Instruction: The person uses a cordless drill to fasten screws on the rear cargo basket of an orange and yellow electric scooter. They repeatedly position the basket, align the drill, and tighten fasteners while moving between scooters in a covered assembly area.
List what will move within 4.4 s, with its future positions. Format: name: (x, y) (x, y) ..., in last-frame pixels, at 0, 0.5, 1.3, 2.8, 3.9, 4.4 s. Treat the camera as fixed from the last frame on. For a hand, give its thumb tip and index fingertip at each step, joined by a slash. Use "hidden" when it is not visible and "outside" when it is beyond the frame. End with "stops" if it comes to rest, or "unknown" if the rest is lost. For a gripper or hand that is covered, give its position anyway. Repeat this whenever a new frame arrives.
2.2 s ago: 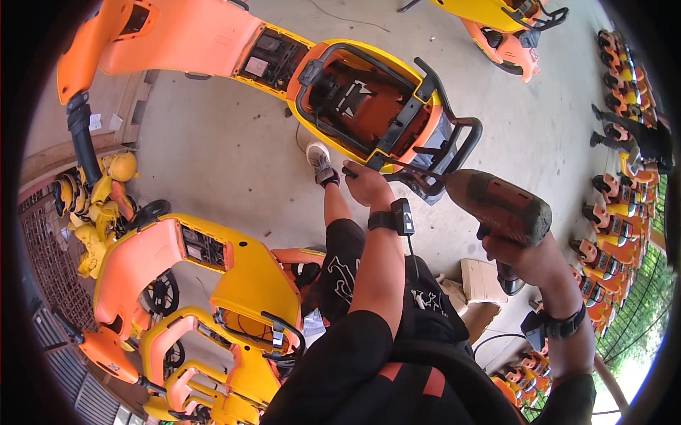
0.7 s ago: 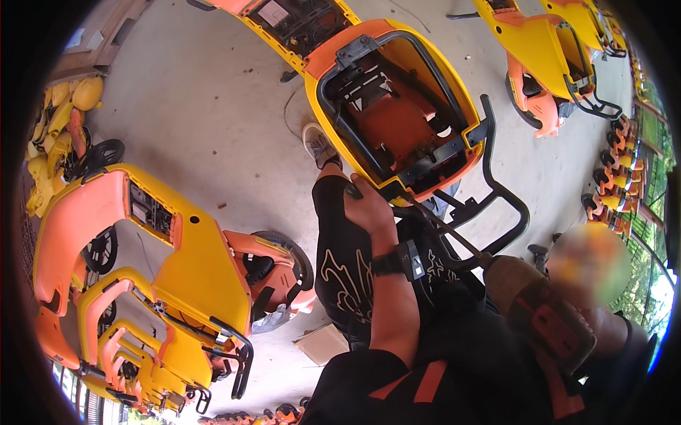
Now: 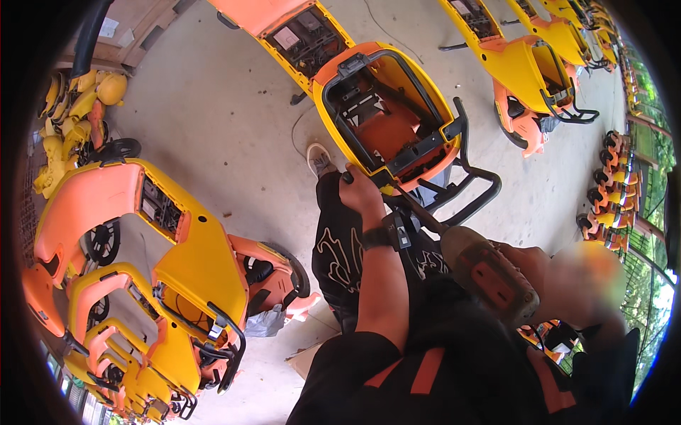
red and black cordless drill: (490, 276) (480, 286) (388, 283) (511, 179) (549, 207) (548, 219)
small black-handled wrench: (347, 177) (343, 174) (304, 163) hidden hidden hidden
left hand: (347, 162)/(355, 170) (343, 160)/(349, 169) (306, 152)/(308, 159) (346, 169)/(354, 184) (376, 177)/(379, 186) (377, 167)/(381, 178)
right hand: (489, 317)/(478, 253) (486, 324)/(474, 257) (417, 320)/(415, 251) (521, 228)/(500, 173) (549, 237)/(536, 196) (546, 252)/(533, 208)

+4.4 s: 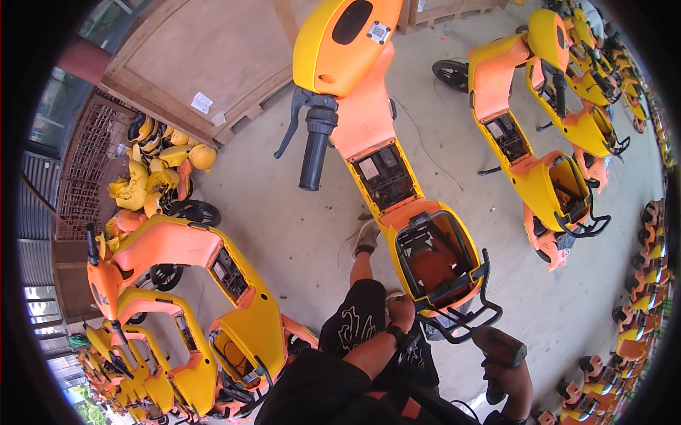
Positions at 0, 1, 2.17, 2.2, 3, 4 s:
red and black cordless drill: (499, 348) (408, 377) (393, 391) (392, 391) (400, 376) (399, 383)
left hand: (404, 294)/(407, 302) (389, 300)/(372, 313) (396, 302)/(392, 290) (396, 302)/(393, 289) (387, 289)/(395, 277) (380, 306)/(391, 282)
right hand: (490, 370)/(491, 340) (387, 384)/(406, 376) (379, 390)/(388, 384) (379, 390)/(387, 384) (385, 381)/(393, 378) (387, 385)/(388, 379)

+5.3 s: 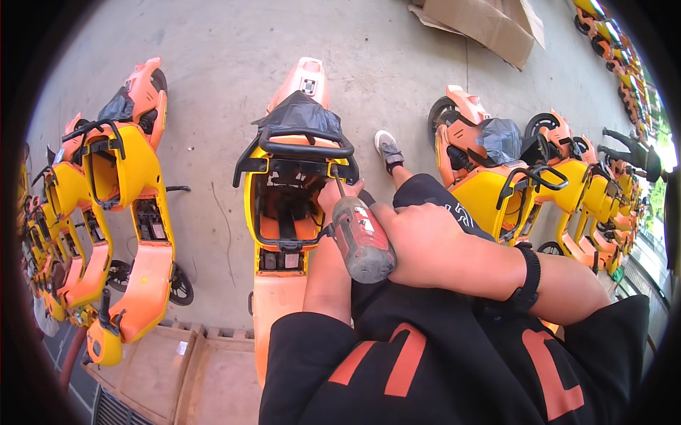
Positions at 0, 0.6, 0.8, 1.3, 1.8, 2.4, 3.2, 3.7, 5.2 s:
red and black cordless drill: (363, 239) (396, 176) (396, 169) (406, 169) (412, 167) (413, 159) (425, 137) (313, 163) (287, 127)
small black-handled wrench: hidden hidden hidden hidden (320, 222) (349, 256) (340, 232) (315, 238) hidden
left hand: (362, 183)/(342, 189) (362, 183)/(344, 189) (361, 184)/(342, 189) (358, 186)/(336, 191) (313, 212)/(321, 220) (335, 251)/(347, 256) (325, 226)/(336, 224) (309, 215)/(321, 217) (314, 216)/(321, 215)
right hand: (389, 267)/(386, 221) (401, 211)/(405, 190) (404, 202)/(412, 191) (417, 203)/(423, 193) (437, 193)/(423, 178) (442, 177)/(422, 163) (465, 158)/(427, 143) (356, 183)/(334, 171) (318, 150)/(286, 140)

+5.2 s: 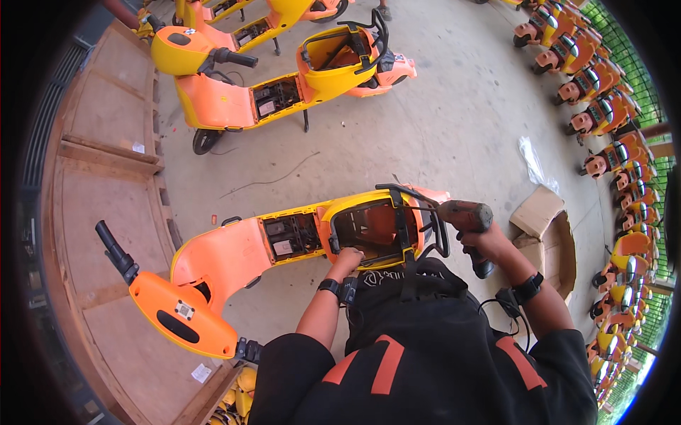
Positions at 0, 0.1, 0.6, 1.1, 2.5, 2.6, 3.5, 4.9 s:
red and black cordless drill: (467, 219) (467, 218) (476, 218) (435, 237) (439, 221) (436, 225) (457, 219) (508, 307)
small black-handled wrench: hidden hidden hidden hidden hidden hidden (374, 248) (388, 278)
left hand: (364, 253)/(363, 259) (358, 255)/(357, 260) (342, 261)/(341, 266) (348, 262)/(345, 264) (357, 262)/(358, 268) (360, 265)/(362, 270) (376, 232)/(382, 238) (399, 278)/(400, 273)
right hand: (464, 239)/(456, 220) (464, 239)/(457, 221) (471, 238)/(466, 227) (436, 258)/(437, 239) (443, 243)/(436, 213) (440, 244)/(433, 207) (458, 243)/(451, 224) (503, 322)/(502, 313)

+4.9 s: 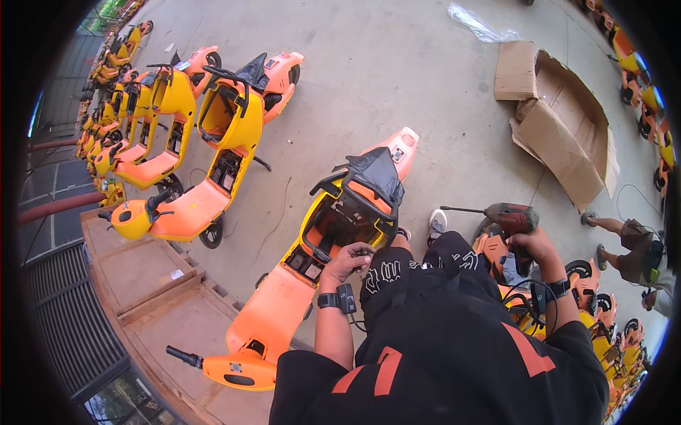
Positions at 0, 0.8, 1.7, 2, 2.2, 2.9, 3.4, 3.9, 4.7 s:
red and black cordless drill: (513, 220) (448, 185) (410, 190) (412, 189) (412, 189) (409, 189) (410, 187) (410, 187) (483, 206)
small black-handled wrench: (360, 266) hidden hidden (378, 234) hidden hidden hidden hidden hidden
left hand: (370, 260)/(371, 253) (388, 227)/(376, 232) (391, 229)/(382, 233) (386, 228)/(380, 234) (385, 224)/(388, 232) (385, 222)/(390, 228) (390, 227)/(395, 233) (384, 220)/(393, 225) (383, 223)/(384, 228)
right hand: (513, 241)/(509, 230) (436, 195)/(445, 192) (399, 199)/(405, 199) (401, 199)/(408, 197) (401, 199)/(407, 198) (400, 201)/(406, 199) (400, 198)/(404, 197) (399, 197)/(405, 196) (480, 227)/(480, 219)

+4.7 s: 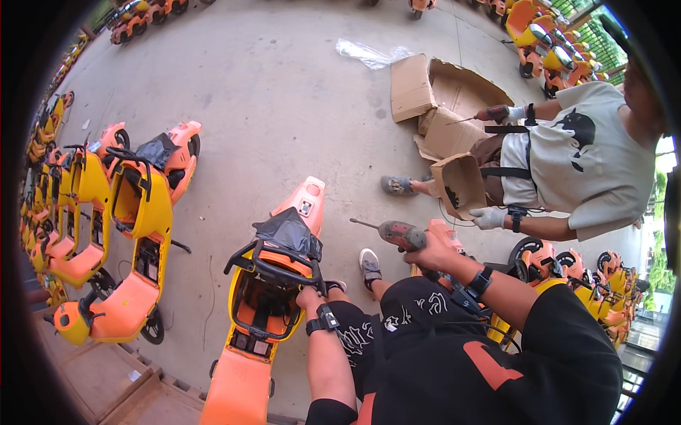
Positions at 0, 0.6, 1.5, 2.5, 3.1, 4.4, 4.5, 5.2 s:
red and black cordless drill: (403, 236) (428, 279) (389, 290) (358, 322) (331, 326) (327, 310) (325, 311) (366, 265)
small black-handled wrench: hidden (319, 286) (315, 287) hidden hidden (302, 304) (299, 310) (273, 345)
left hand: (309, 283)/(311, 288) (307, 277)/(311, 278) (309, 278)/(309, 283) (315, 285)/(312, 285) (313, 285)/(312, 288) (291, 299)/(301, 304) (287, 303)/(297, 308) (255, 343)/(262, 335)
right hand: (406, 258)/(404, 250) (436, 309)/(423, 282) (397, 316)/(388, 298) (370, 344)/(364, 321) (343, 348)/(339, 323) (348, 329)/(336, 309) (347, 328)/(335, 310) (415, 284)/(365, 278)

